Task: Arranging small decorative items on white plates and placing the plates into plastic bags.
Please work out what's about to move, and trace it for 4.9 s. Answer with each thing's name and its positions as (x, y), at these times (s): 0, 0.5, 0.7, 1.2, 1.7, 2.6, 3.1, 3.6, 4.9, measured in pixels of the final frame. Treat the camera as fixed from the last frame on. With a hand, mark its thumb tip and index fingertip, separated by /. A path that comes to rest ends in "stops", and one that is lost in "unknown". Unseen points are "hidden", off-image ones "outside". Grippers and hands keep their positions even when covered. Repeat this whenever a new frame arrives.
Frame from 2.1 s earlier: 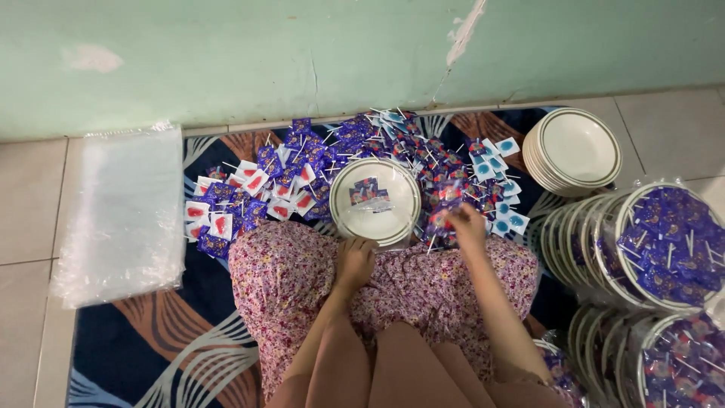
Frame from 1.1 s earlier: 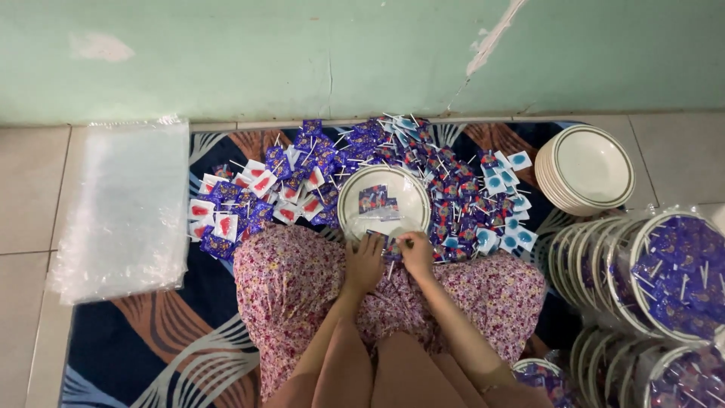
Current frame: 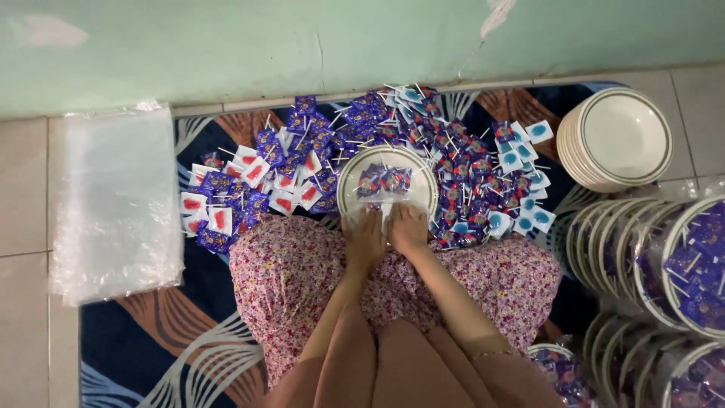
bunch of blue lollipops in purple-red wrappers: hidden (498, 224) (495, 217) (476, 213) (496, 220) (431, 228) (378, 218) (378, 209) (381, 204)
left hand: (381, 232)/(381, 209) (382, 234)/(385, 218) (379, 237)/(385, 229) (384, 241)/(387, 236) (384, 241)/(387, 233) (374, 231)/(370, 222) (385, 247)/(384, 230) (381, 237)/(377, 218) (381, 244)/(385, 234)
right hand: (388, 221)/(393, 206) (444, 215)/(446, 201) (476, 213)/(503, 199) (465, 213)/(478, 203) (491, 206)/(502, 207) (426, 231)/(429, 211) (394, 235)/(388, 228) (392, 226)/(385, 213) (439, 227)/(446, 196)

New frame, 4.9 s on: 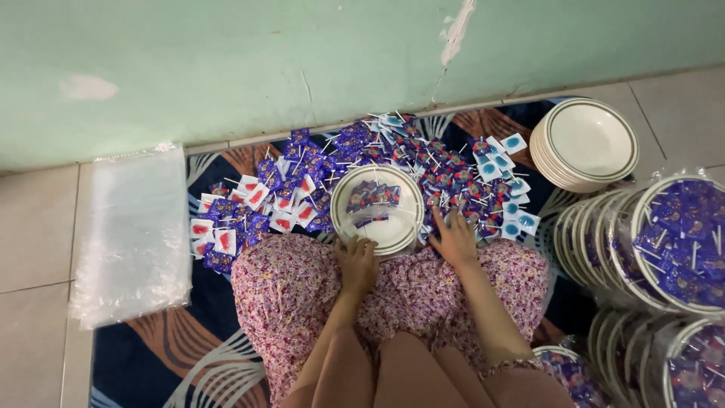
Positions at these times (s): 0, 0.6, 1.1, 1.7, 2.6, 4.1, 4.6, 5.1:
bunch of blue lollipops in purple-red wrappers: hidden (448, 221) (464, 226) (392, 251) (378, 229) (384, 220) stops
left hand: (373, 255)/(376, 245) (373, 256)/(377, 246) (373, 254)/(377, 247) (383, 252)/(381, 248) (376, 241)/(378, 235) stops
right hand: (428, 236)/(431, 206) (433, 244)/(432, 221) (459, 219)/(466, 215) (395, 249)/(398, 241) (395, 238)/(390, 236) (441, 239)/(441, 225) (428, 244)/(437, 230) (426, 236)/(441, 224)

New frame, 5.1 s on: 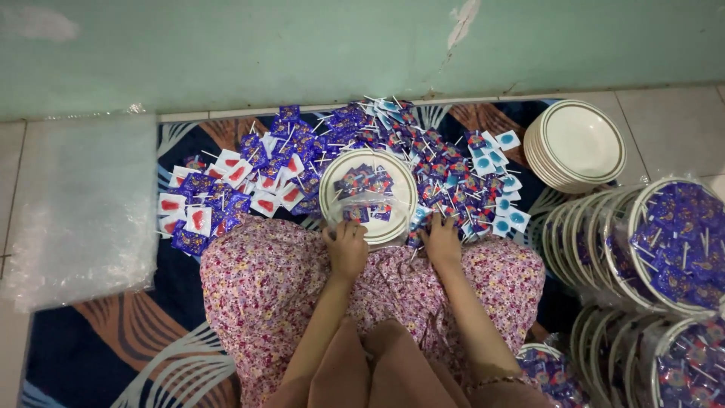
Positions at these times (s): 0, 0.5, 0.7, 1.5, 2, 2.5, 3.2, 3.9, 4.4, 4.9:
bunch of blue lollipops in purple-red wrappers: (437, 222) (473, 206) (461, 217) (412, 233) (370, 215) stops
right hand: (418, 232)/(433, 221) (480, 213)/(485, 205) (465, 224)/(471, 213) (409, 242)/(408, 227) (377, 234)/(375, 223) (376, 225)/(379, 211) (421, 213)/(420, 204) (433, 214)/(434, 202) (462, 206)/(464, 202) (458, 205)/(459, 201)

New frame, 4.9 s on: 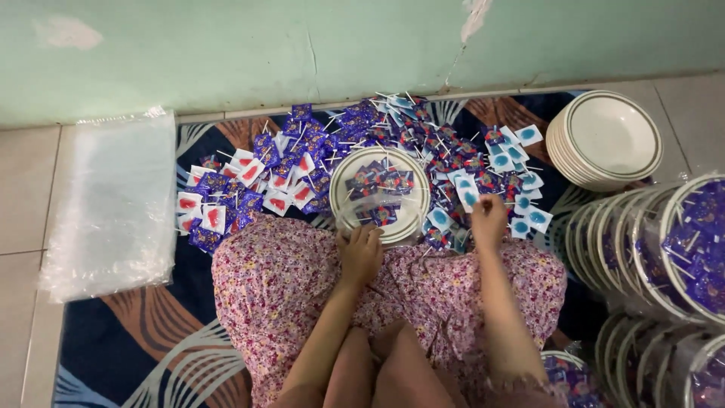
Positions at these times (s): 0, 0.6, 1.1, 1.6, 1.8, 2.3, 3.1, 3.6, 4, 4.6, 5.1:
bunch of blue lollipops in purple-red wrappers: (469, 196) (459, 199) (369, 232) (379, 230) (379, 228) (377, 221) (386, 214) (386, 214) (386, 214) hidden hidden
left hand: (378, 242)/(381, 234) (374, 242)/(380, 234) (361, 237)/(365, 226) (376, 231)/(367, 221) (379, 232)/(373, 219) (378, 232)/(367, 217) (375, 231)/(369, 215) (368, 239)/(372, 230) stops
right hand: (473, 205)/(475, 201) (467, 204)/(464, 200) (376, 240)/(376, 238) (384, 243)/(383, 235) (385, 240)/(385, 235) (380, 238)/(383, 227) (409, 224)/(409, 217) (462, 218)/(488, 195) (471, 212)/(475, 200) (462, 217)/(465, 204) (449, 213)/(457, 205)

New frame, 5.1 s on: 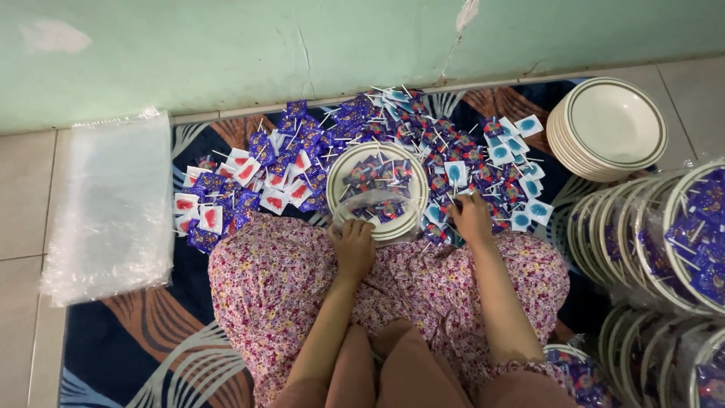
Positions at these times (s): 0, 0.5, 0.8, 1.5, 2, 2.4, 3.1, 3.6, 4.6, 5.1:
bunch of blue lollipops in purple-red wrappers: (460, 202) (456, 209) (461, 211) (385, 232) (383, 228) (376, 214) (373, 207) (380, 210) hidden hidden
bunch of blue lollipops in purple-red wrappers: hidden hidden (531, 215) (531, 215) (531, 215) (531, 215) (531, 215) (528, 212) (523, 208) (424, 229)
left hand: (366, 234)/(373, 229) (367, 235)/(373, 229) (366, 235)/(373, 229) (368, 235)/(373, 221) (370, 231)/(366, 213) (370, 233)/(367, 214) (370, 234)/(371, 216) (370, 237)/(370, 219) (366, 236)/(371, 231) (382, 239)/(379, 223)
right hand: (449, 208)/(457, 199) (450, 206)/(456, 203) (461, 203)/(465, 201) (387, 228)/(390, 218) (393, 225)/(388, 221) (381, 228)/(380, 220) (379, 223)/(374, 206) (507, 198)/(516, 184) (516, 209)/(537, 198) (417, 233)/(435, 212)

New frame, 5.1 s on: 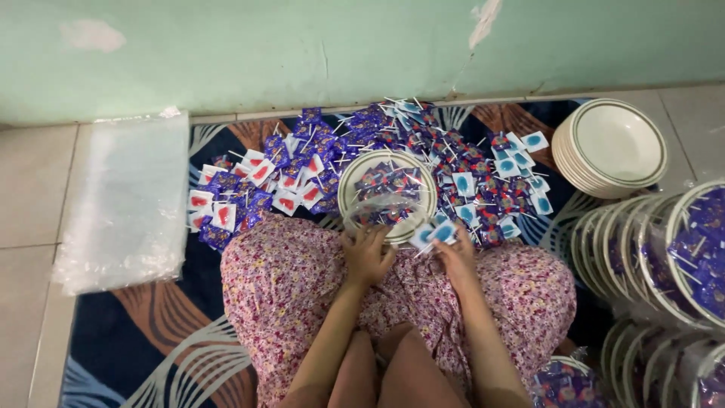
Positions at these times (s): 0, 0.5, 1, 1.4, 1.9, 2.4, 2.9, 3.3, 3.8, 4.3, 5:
bunch of blue lollipops in purple-red wrappers: (434, 235) (405, 246) (431, 232) (395, 220) (382, 219) (379, 217) (390, 216) stops
bunch of blue lollipops in purple-red wrappers: hidden hidden hidden hidden hidden hidden hidden hidden (488, 196) (505, 191) (422, 237)
left hand: (392, 243)/(389, 228) (393, 241)/(390, 236) (385, 242)/(387, 243) (383, 235)/(380, 220) (385, 233)/(369, 213) (382, 230)/(372, 213) (380, 237)/(385, 223) (379, 239)/(385, 233) (379, 237)/(387, 234) (380, 241)/(386, 237) (404, 251)/(406, 240)
right hand: (427, 239)/(445, 219) (408, 257)/(412, 235) (425, 236)/(427, 231) (406, 238)/(397, 221) (386, 230)/(381, 211) (384, 231)/(381, 212) (504, 206)/(500, 198) (476, 204)/(493, 180) (477, 206)/(484, 198) (517, 200)/(517, 196) (423, 241)/(419, 236)

